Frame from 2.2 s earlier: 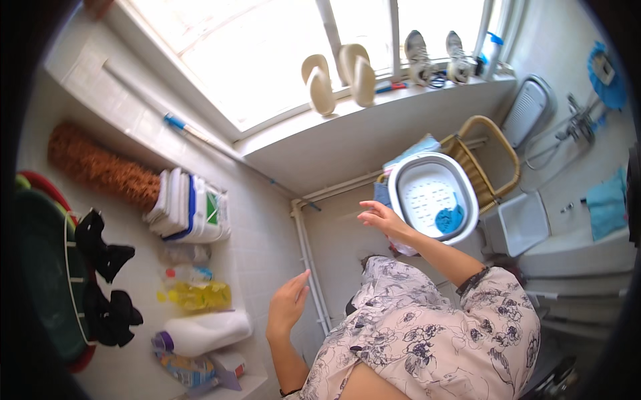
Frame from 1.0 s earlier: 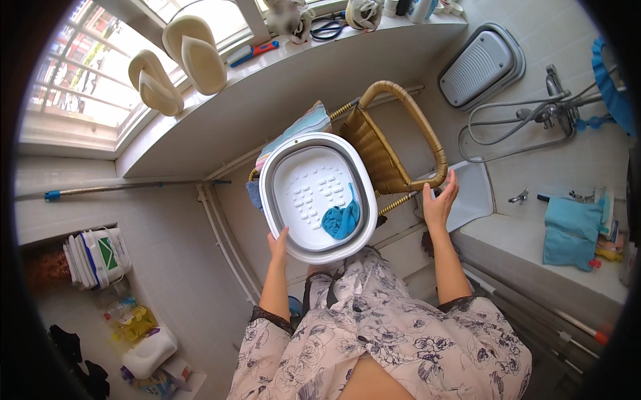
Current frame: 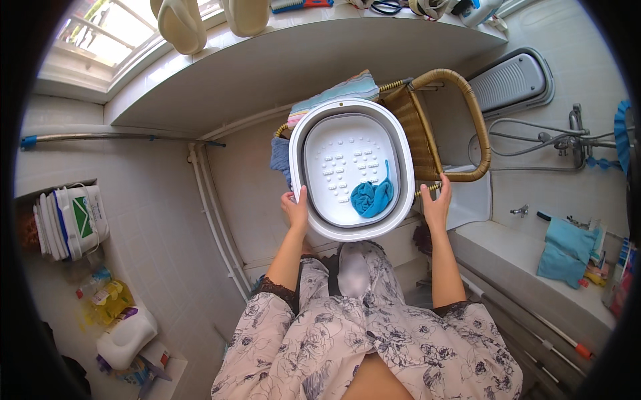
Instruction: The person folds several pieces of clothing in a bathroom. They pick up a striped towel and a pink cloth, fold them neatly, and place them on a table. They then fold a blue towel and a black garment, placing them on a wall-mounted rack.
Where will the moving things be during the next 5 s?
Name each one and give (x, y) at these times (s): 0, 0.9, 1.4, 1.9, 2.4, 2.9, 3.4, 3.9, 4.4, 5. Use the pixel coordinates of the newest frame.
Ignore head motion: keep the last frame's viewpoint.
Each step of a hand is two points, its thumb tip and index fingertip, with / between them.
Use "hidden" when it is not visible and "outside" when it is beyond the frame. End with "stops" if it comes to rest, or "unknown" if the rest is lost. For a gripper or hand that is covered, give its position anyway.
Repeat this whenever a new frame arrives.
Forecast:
white and grey collapsible basin: (352, 170) (368, 191) (401, 242) (375, 254) (384, 228) (383, 225) (387, 228) stops
pastel striped towel: (334, 96) (334, 96) (334, 96) (334, 96) (334, 96) (334, 96) (334, 96) (334, 96) (334, 88) (367, 92)
left hand: (305, 189)/(292, 193) (322, 215)/(316, 205) (358, 237)/(362, 220) (343, 251)/(349, 239) (354, 228)/(356, 217) (358, 225)/(352, 216) (338, 238)/(340, 229) (292, 136)/(288, 126) (302, 105)/(301, 105) (321, 64)/(328, 59)
right hand: (423, 188)/(444, 174) (402, 237)/(392, 240) (380, 286)/(380, 282) (349, 268)/(344, 266) (362, 239)/(357, 236) (359, 241)/(356, 236) (387, 241)/(384, 234) (367, 192)/(363, 178) (358, 101)/(384, 96) (375, 125)/(390, 108)

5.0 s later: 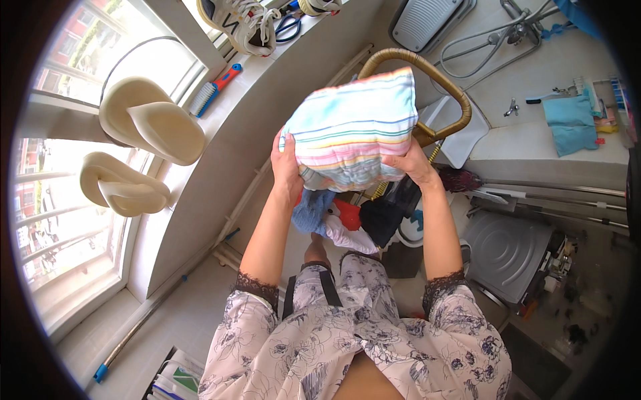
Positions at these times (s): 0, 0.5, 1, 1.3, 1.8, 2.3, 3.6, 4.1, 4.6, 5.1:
pastel striped towel: (353, 130) (407, 194) (434, 214) (452, 226) (463, 266) (477, 297) (494, 357) (513, 362) (513, 360) (540, 356)
pink cloth: (350, 236) (350, 236) (350, 236) (350, 236) (346, 233) (369, 260) (496, 325) (513, 340) (511, 343) (545, 334)
fluffy blue towel: (311, 211) (311, 211) (299, 205) (307, 197) (303, 208) stops
left hand: (291, 132)/(291, 124) (303, 204)/(281, 189) (275, 187)/(276, 175) (304, 207)/(303, 188) (353, 245)/(353, 230) (328, 223)/(339, 216) (499, 318)/(500, 312) (509, 336)/(513, 332) (508, 336)/(513, 327) (537, 329)/(538, 329)
right hand: (381, 153)/(378, 129) (427, 194)/(429, 186) (450, 223)/(453, 216) (463, 243)/(468, 236) (469, 278)/(471, 273) (475, 306)/(476, 301) (471, 360)/(469, 364) (491, 365)/(496, 366) (493, 361)/(500, 358) (520, 353)/(527, 351)

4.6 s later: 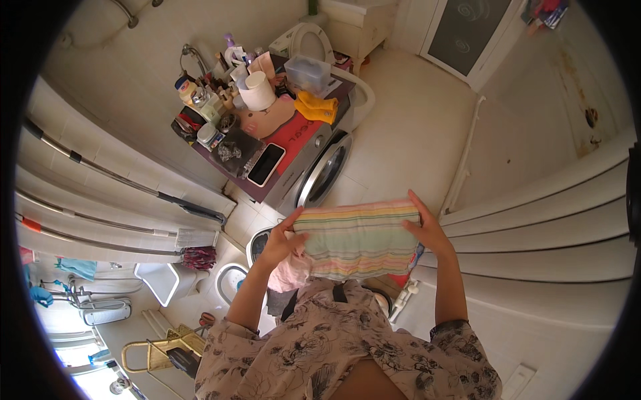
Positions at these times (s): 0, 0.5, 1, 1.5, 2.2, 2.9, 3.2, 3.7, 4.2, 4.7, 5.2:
pastel striped towel: (358, 240) (343, 126) (328, 97) (284, 104) (276, 50) stops
pink cloth: (289, 272) (292, 105) (280, 162) (240, 83) (270, 66) (287, 48) (282, 36) (261, 66) (268, 98) (272, 61) (304, 116)
left hand: (307, 236)/(301, 209) (283, 150)/(285, 140) (280, 153)/(284, 151) (194, 102)/(199, 101) (227, 100)/(211, 99) (275, 86)/(242, 69) (262, 65)/(259, 63) (236, 89)/(233, 87) (217, 129)/(206, 135) (235, 123)/(231, 118) (297, 182)/(296, 180)
right hand: (404, 225)/(410, 191) (401, 132)/(396, 108) (384, 97)/(360, 103) (320, 121)/(313, 129) (298, 86)/(287, 98) (273, 34)/(265, 36) (284, 17)/(278, 14) (310, 104)/(305, 121) (295, 74)/(303, 85) (309, 44)/(301, 36) (352, 109)/(350, 109)

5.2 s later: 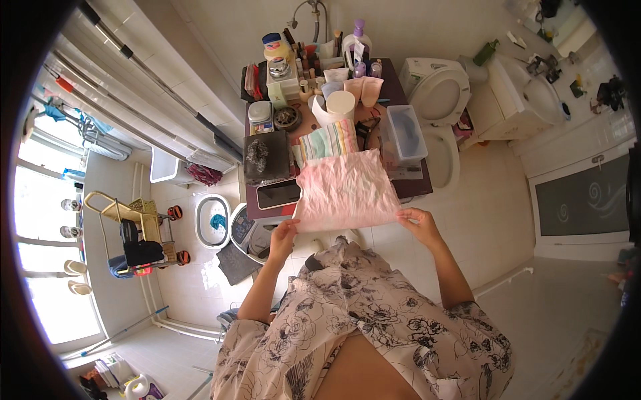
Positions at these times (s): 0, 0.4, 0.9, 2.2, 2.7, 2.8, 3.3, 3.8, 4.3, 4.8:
left hand: (295, 227)/(298, 222) (294, 225)/(288, 218) (300, 218)/(295, 209) (315, 210)/(305, 205) (307, 204)/(304, 200) (307, 205)/(306, 203) (303, 192)/(312, 191) (288, 187)/(298, 180) (313, 188)/(307, 189) (299, 176)/(296, 178)
right hand: (399, 219)/(399, 213) (400, 218)/(404, 217) (409, 207)/(411, 200) (385, 200)/(391, 197) (402, 192)/(403, 194) (402, 195)/(404, 197) (393, 193)/(388, 189) (410, 193)/(404, 195) (402, 189)/(402, 181) (403, 188)/(402, 183)

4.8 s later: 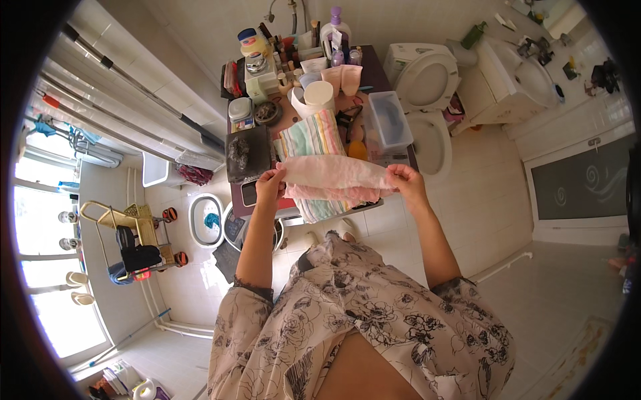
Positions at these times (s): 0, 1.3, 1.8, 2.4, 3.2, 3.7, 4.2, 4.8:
pink cloth: (335, 176) (312, 181) (310, 171) (322, 173) (325, 165) (323, 167) (332, 164) (332, 164)
left hand: (283, 171)/(280, 172) (313, 193)/(309, 198) (287, 175)/(285, 176) (307, 170)/(304, 173) (314, 177)/(296, 166) (318, 211)/(313, 196) (222, 287)/(221, 279) (158, 306)/(155, 302)
right hand: (389, 177)/(387, 171) (334, 167)/(339, 154) (339, 172)/(346, 170) (342, 181)/(346, 179) (343, 179)/(339, 169) (333, 172)/(323, 155) (222, 225)/(211, 210) (158, 286)/(148, 279)

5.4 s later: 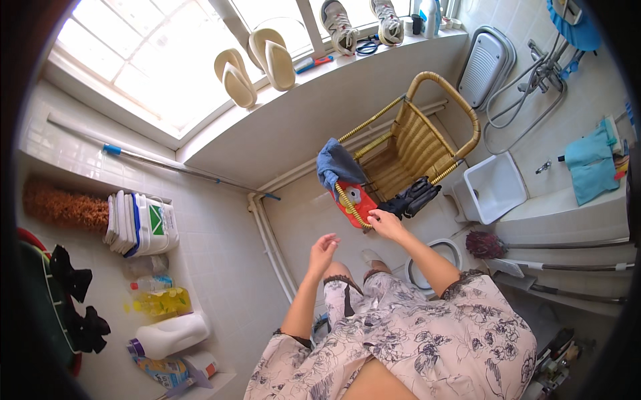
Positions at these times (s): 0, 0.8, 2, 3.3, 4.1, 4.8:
fluffy blue towel: (338, 165) (343, 169) (395, 307) (237, 380) (94, 313) (99, 301)
left hand: (335, 241)/(335, 233) (332, 162)/(341, 149) (415, 265)/(413, 252) (241, 375)/(247, 384) (61, 322)/(55, 321) (76, 315)/(69, 308)
right hand: (369, 218)/(371, 212) (345, 189)/(346, 193) (394, 338)/(395, 338) (240, 365)/(234, 365) (69, 304)/(72, 319) (108, 299)/(110, 306)

